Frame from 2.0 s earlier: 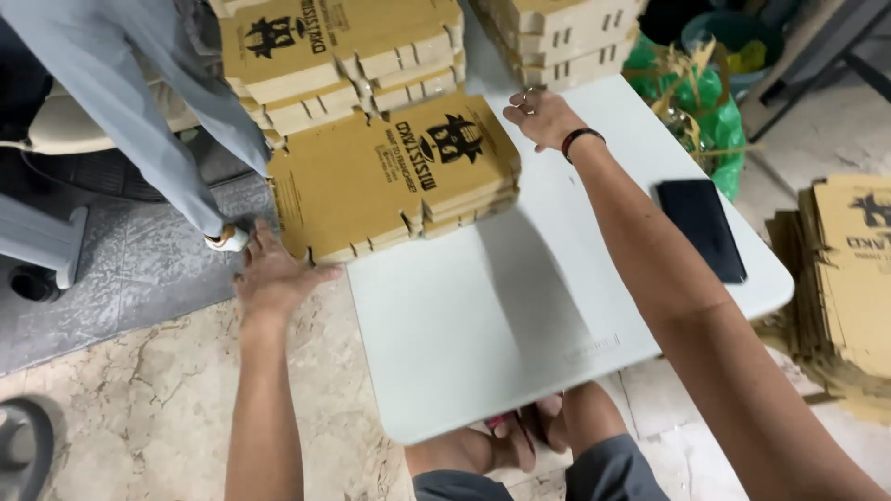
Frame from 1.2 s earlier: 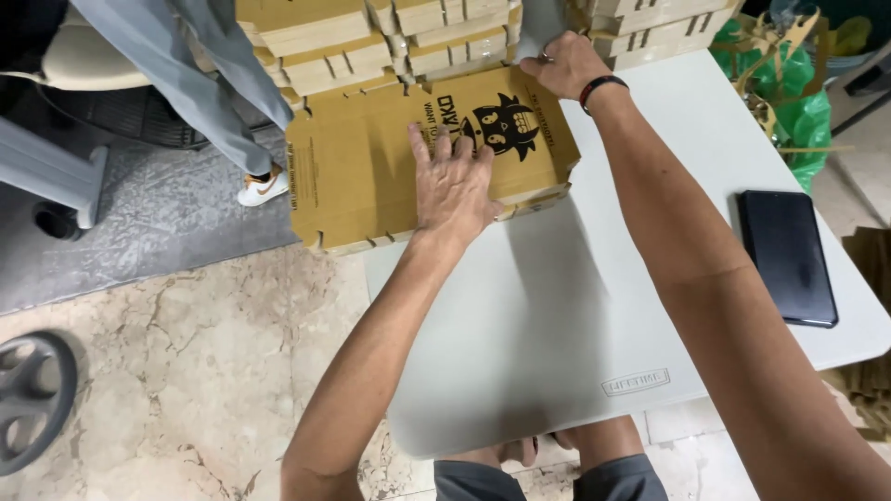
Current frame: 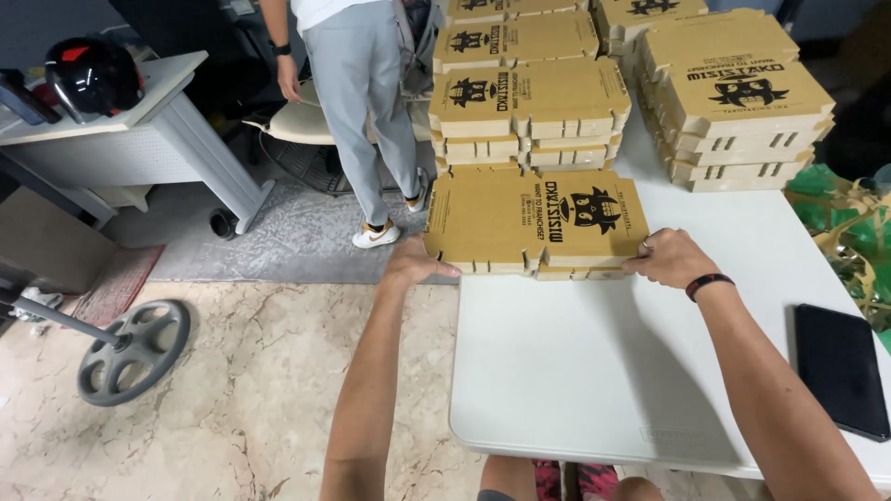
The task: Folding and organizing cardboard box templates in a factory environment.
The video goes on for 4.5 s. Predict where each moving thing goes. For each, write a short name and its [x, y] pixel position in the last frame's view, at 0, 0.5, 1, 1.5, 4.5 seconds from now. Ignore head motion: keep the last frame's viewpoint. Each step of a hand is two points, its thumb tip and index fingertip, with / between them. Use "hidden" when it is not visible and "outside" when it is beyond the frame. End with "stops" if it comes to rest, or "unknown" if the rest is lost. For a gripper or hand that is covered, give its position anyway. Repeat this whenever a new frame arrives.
squared stack of printed cardboard box templates: [536, 220] [552, 230] stops
left hand: [459, 274]/[431, 240] [474, 274]/[418, 232] [519, 354]/[493, 315] [510, 356]/[497, 331] [488, 364]/[481, 346]
right hand: [626, 267]/[641, 270] [653, 287]/[673, 281] [768, 364]/[826, 344] [771, 374]/[812, 354] outside

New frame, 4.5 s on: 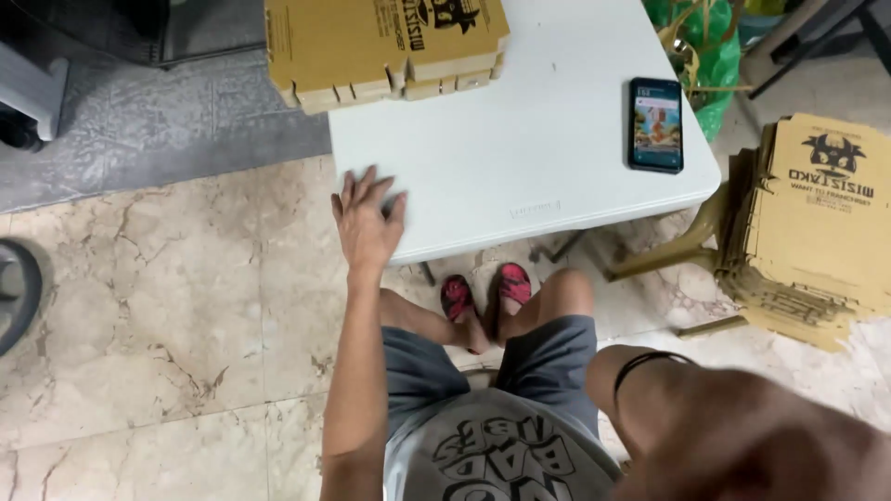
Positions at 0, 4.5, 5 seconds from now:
left hand: [404, 199]/[393, 183] [404, 177]/[389, 154] [404, 182]/[389, 160]

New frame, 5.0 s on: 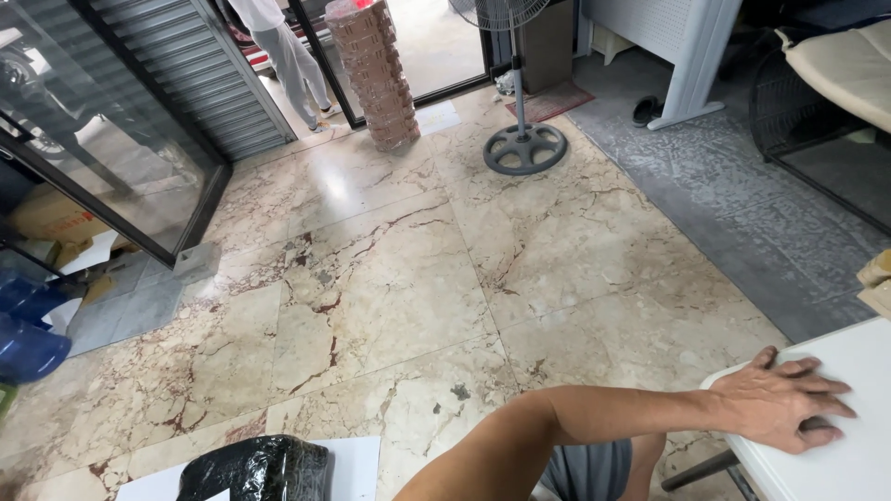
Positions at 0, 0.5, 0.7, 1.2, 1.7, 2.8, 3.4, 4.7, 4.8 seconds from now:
left hand: [832, 440]/[847, 415] [834, 451]/[827, 445] [805, 424]/[827, 410] [806, 442]/[827, 426] outside outside outside outside [845, 454]/outside

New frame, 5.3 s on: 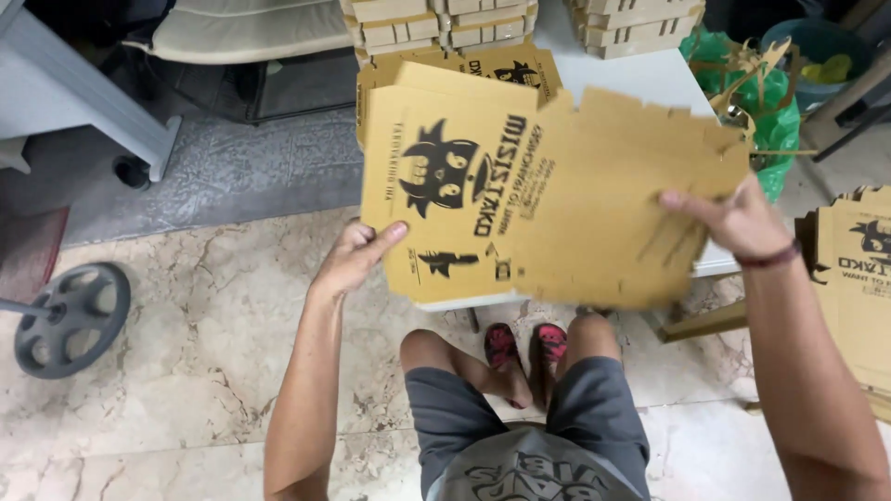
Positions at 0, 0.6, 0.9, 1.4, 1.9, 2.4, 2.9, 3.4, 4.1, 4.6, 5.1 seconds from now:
loose bundle of printed cardboard box templates: [536, 195] [507, 173] [504, 187] [506, 202] [478, 235] [505, 387] [515, 392] [487, 408] [528, 421] [531, 419] [539, 427]
left hand: [397, 233]/[397, 245] [401, 215]/[376, 179] [402, 219]/[362, 177] [409, 231]/[387, 198] [419, 282]/[407, 285] [413, 379]/[413, 370] [424, 378]/[448, 374] [393, 401]/[398, 394] [474, 325]/[498, 342] [474, 317]/[475, 350] [458, 334]/[465, 374]
right hand: [671, 204]/[676, 173] [610, 173]/[637, 128] [626, 166]/[645, 140] [610, 206]/[621, 180] [555, 276]/[604, 301] [604, 338]/[620, 343] [523, 307]/[547, 324] [499, 329]/[535, 335] [480, 372]/[519, 363] [479, 369]/[509, 351] [602, 444]/[592, 429]

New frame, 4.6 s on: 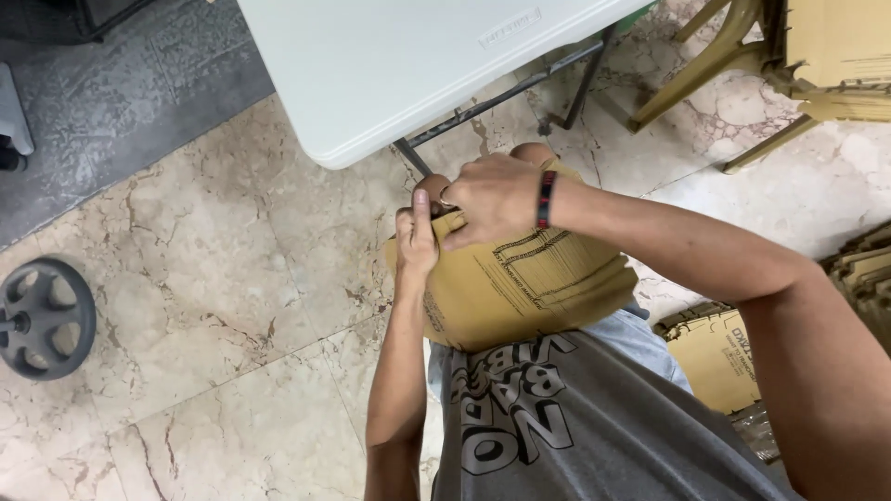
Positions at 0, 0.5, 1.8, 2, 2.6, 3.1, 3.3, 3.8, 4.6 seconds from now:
loose bundle of printed cardboard box templates: [515, 274] [521, 282] [521, 271] [521, 271] [516, 271] [505, 266] stops
left hand: [421, 194]/[438, 227] [409, 220]/[435, 256] [404, 232]/[431, 269] [404, 233]/[430, 271] [402, 229]/[426, 270] [400, 223]/[425, 265] stops
right hand: [442, 249]/[471, 216] [588, 277]/[574, 265] [573, 263]/[555, 236] [568, 258]/[551, 234] [564, 269]/[541, 238] [555, 255]/[527, 232] [548, 271]/[525, 233] [545, 248]/[523, 215] [539, 265]/[519, 226]

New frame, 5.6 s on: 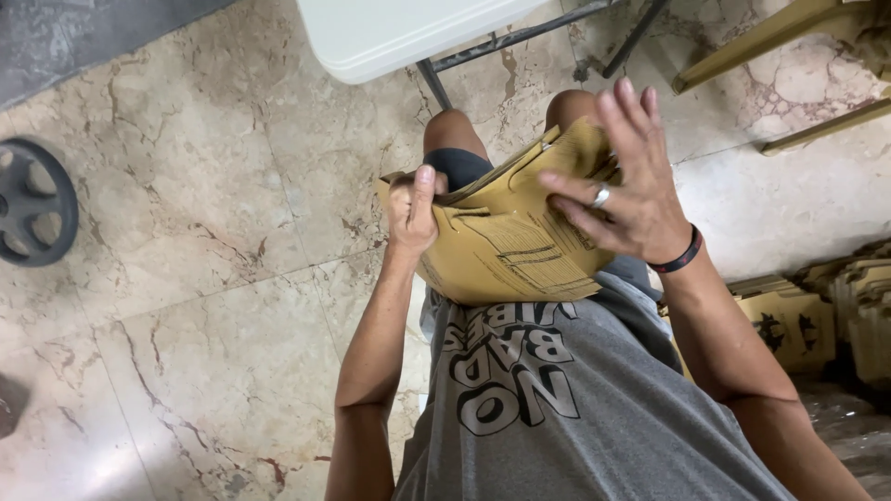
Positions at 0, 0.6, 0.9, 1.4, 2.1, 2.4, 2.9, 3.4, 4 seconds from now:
loose bundle of printed cardboard box templates: [508, 230] [495, 232] [495, 232] [488, 234] [485, 233] [484, 233] [486, 231] [483, 231] [493, 236]
right hand: [552, 201]/[541, 180] [541, 249]/[535, 185] [535, 198]/[525, 186] [525, 260]/[519, 193] [534, 221]/[506, 200] [512, 260]/[509, 199] [521, 255]/[512, 199] [514, 232]/[499, 203] [512, 230]/[510, 193]

